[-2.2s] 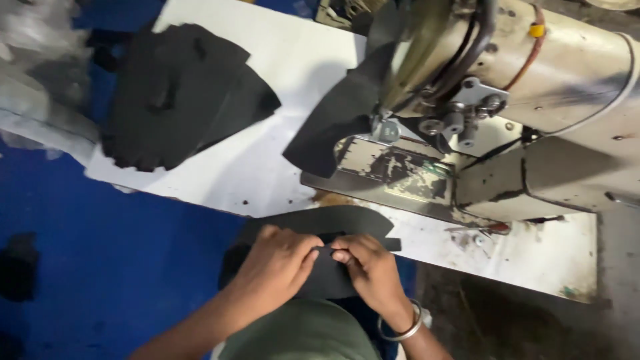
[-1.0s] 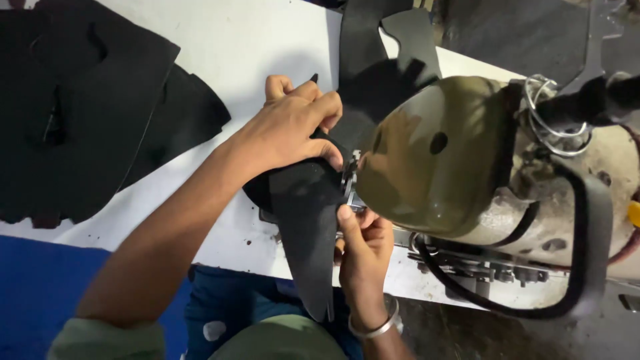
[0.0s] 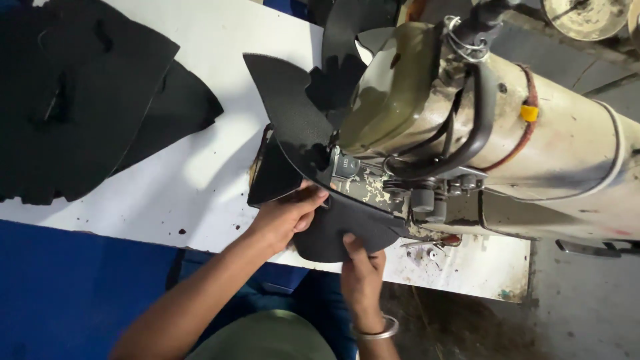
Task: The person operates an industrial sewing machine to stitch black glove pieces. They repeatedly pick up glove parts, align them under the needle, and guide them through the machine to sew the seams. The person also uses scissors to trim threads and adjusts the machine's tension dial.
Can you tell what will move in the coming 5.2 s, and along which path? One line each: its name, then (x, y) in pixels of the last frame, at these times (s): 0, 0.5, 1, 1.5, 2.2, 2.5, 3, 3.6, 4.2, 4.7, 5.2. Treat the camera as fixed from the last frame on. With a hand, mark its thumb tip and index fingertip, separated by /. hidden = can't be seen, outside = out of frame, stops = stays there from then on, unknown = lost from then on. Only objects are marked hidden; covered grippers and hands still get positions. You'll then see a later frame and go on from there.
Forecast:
black fabric glove piece: (315, 180) (326, 150) (325, 142) (328, 132) (331, 131) (342, 177) (358, 193) (352, 171) (345, 147) (327, 162) (339, 148)
left hand: (323, 194)/(320, 197) (296, 167)/(320, 171) (324, 192)/(322, 176) (329, 168)/(317, 150) (339, 131)/(336, 132) (301, 177)/(305, 174) (330, 205)/(337, 206) (291, 135)/(302, 139) (329, 122)/(343, 104) (378, 87)/(378, 82) (329, 177)/(322, 146)
right hand: (342, 239)/(348, 220) (365, 244)/(342, 217) (346, 225)/(336, 204) (355, 215)/(322, 198) (319, 229)/(332, 178) (340, 234)/(333, 227) (383, 220)/(364, 212) (338, 188)/(322, 173) (344, 182)/(326, 181) (341, 186)/(337, 201) (338, 197)/(330, 185)

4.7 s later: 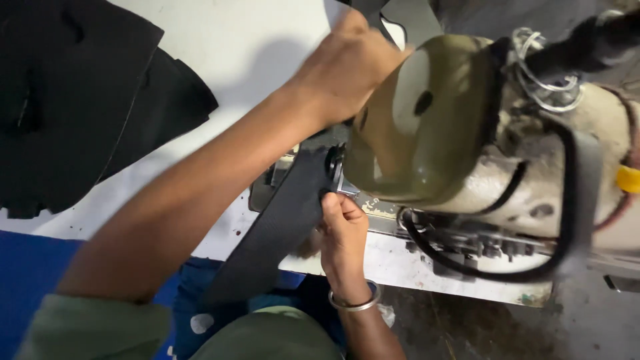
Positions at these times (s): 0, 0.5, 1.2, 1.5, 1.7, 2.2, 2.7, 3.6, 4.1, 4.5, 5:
black fabric glove piece: (290, 205) (296, 197) (299, 171) (302, 151) (276, 137) (338, 135) (285, 176) stops
black fabric glove piece: (55, 100) (55, 100) (55, 100) (55, 100) (55, 100) (58, 107) (124, 184) (229, 250) (237, 265) (242, 265) (239, 289)
left hand: (374, 81)/(374, 76) (310, 199)/(301, 163) (323, 141)/(315, 101) (322, 126)/(317, 94) (279, 128)/(270, 93) (44, 145)/outside (164, 238)/(149, 208) (248, 291)/(254, 275) (252, 289)/(239, 281) (261, 308)/(257, 289) (255, 322)/(257, 310)
right hand: (331, 198)/(327, 214) (326, 213)/(318, 196) (422, 226)/(429, 216) (534, 258)/(557, 257) (522, 241)/(526, 238) (386, 149)/(390, 151) (319, 247)/(323, 227) (277, 285)/(271, 279) (272, 283)/(278, 279) (269, 277)/(282, 279) (270, 313)/(269, 301)

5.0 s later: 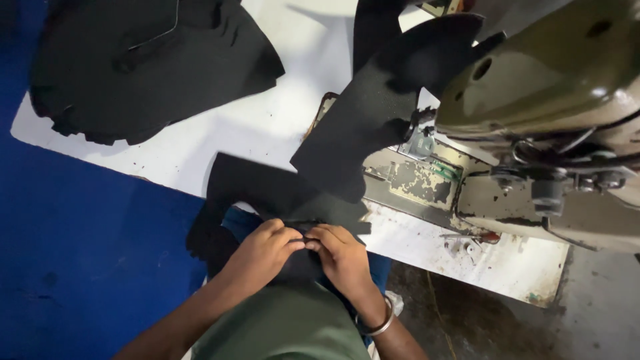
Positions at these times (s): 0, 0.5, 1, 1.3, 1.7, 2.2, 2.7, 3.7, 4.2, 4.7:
black fabric glove piece: (290, 215) (325, 263) (359, 164) (359, 146) (360, 134) (371, 127) (370, 154) (356, 132) (361, 131) (369, 146)
left hand: (294, 252)/(297, 242) (340, 244)/(335, 230) (396, 145)/(399, 100) (396, 129)/(396, 82) (394, 107)/(387, 61) (337, 146)/(330, 143) (381, 167)/(378, 170) (373, 160)/(371, 149) (393, 133)/(380, 107) (403, 94)/(377, 87)
right hand: (310, 245)/(311, 233) (360, 257)/(360, 242) (395, 179)/(389, 156) (394, 161)/(386, 146) (394, 150)/(408, 165) (386, 242)/(409, 181) (393, 209)/(403, 195) (391, 196)/(380, 173) (391, 184)/(364, 171) (399, 167)/(376, 157)

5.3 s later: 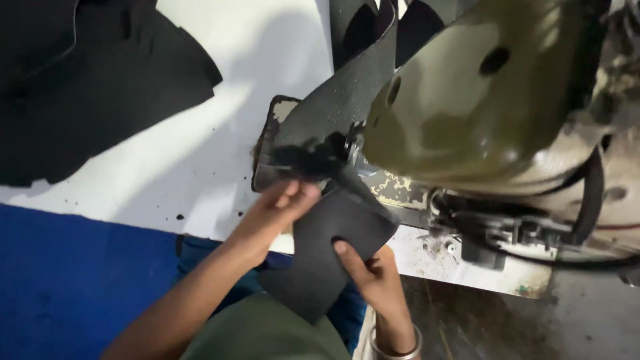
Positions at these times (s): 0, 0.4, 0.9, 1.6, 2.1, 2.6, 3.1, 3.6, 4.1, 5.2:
black fabric glove piece: (330, 195) (350, 208) (327, 183) (323, 179) (318, 181) (341, 172) (311, 188) (317, 170) (317, 148) (309, 132)
black fabric glove piece: (80, 85) (80, 85) (80, 85) (80, 85) (80, 85) (80, 85) (80, 85) (80, 85) (80, 85) (59, 50)
left hand: (300, 177)/(307, 184) (324, 188)/(332, 196) (331, 207)/(320, 214) (334, 137)/(331, 114) (359, 99)/(378, 91) (350, 125)/(327, 65) (329, 177)/(328, 149) (343, 138)/(343, 111) (349, 109)/(344, 86) (18, 86)/outside
right hand: (339, 246)/(334, 238) (384, 253)/(367, 237) (362, 202)/(347, 183) (357, 180)/(326, 172) (355, 191)/(324, 180) (336, 200)/(334, 194) (338, 213)/(329, 205) (347, 184)/(342, 201) (576, 265)/(626, 287) (290, 274)/(297, 250)

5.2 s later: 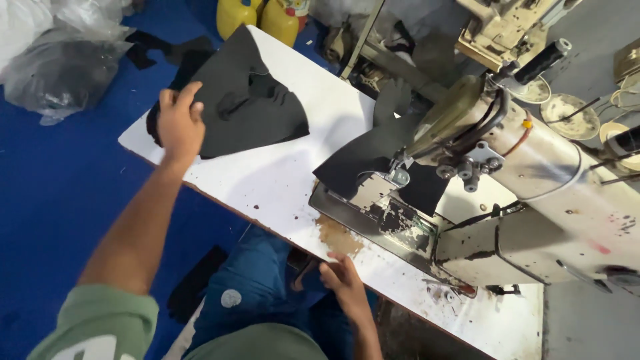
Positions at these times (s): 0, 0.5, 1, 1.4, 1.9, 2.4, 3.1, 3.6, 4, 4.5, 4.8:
black fabric glove piece: (235, 100) (296, 217) (300, 217) (290, 209) (285, 230) (293, 272) (321, 280) (365, 224) (376, 171) (372, 154) (379, 154)
left hand: (202, 112)/(197, 90) (287, 243)/(286, 224) (293, 247)/(301, 228) (293, 242)/(295, 233) (286, 267)/(279, 262) (291, 306)/(290, 288) (315, 304)/(310, 296) (367, 222)/(364, 210) (382, 178)/(382, 153) (381, 163)/(381, 135) (381, 159)/(378, 133)
right hand: (326, 269)/(329, 256) (332, 241)/(349, 223) (310, 247)/(311, 229) (313, 243)/(312, 237) (300, 265)/(303, 262) (303, 284)/(311, 289) (325, 303)/(324, 296) (368, 244)/(367, 229) (381, 201)/(374, 189) (377, 189)/(384, 192) (383, 184)/(389, 198)

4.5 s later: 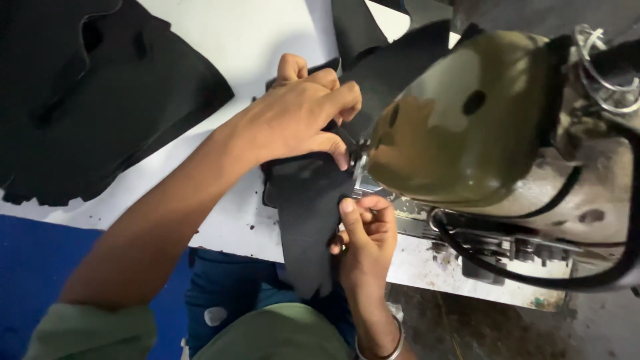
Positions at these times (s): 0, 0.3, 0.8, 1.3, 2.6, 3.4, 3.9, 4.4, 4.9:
black fabric glove piece: (308, 195) (316, 192) (317, 198) (329, 197) (328, 189) (340, 218) (369, 247) (374, 235) (342, 210)
left hand: (349, 169)/(345, 116) (350, 155)/(340, 108) (313, 248)/(309, 236) (340, 213)/(345, 211) (351, 211)/(337, 176) (372, 157)/(370, 153) (350, 223)/(351, 219) (350, 238)/(332, 257) (292, 193)/(317, 203)
right hand: (350, 205)/(363, 205) (357, 200)/(370, 220) (331, 283)/(363, 251) (358, 260)/(367, 242) (371, 251)/(344, 221) (343, 285)/(357, 212) (379, 280)/(374, 266) (382, 254)/(372, 243) (366, 214)/(354, 212)

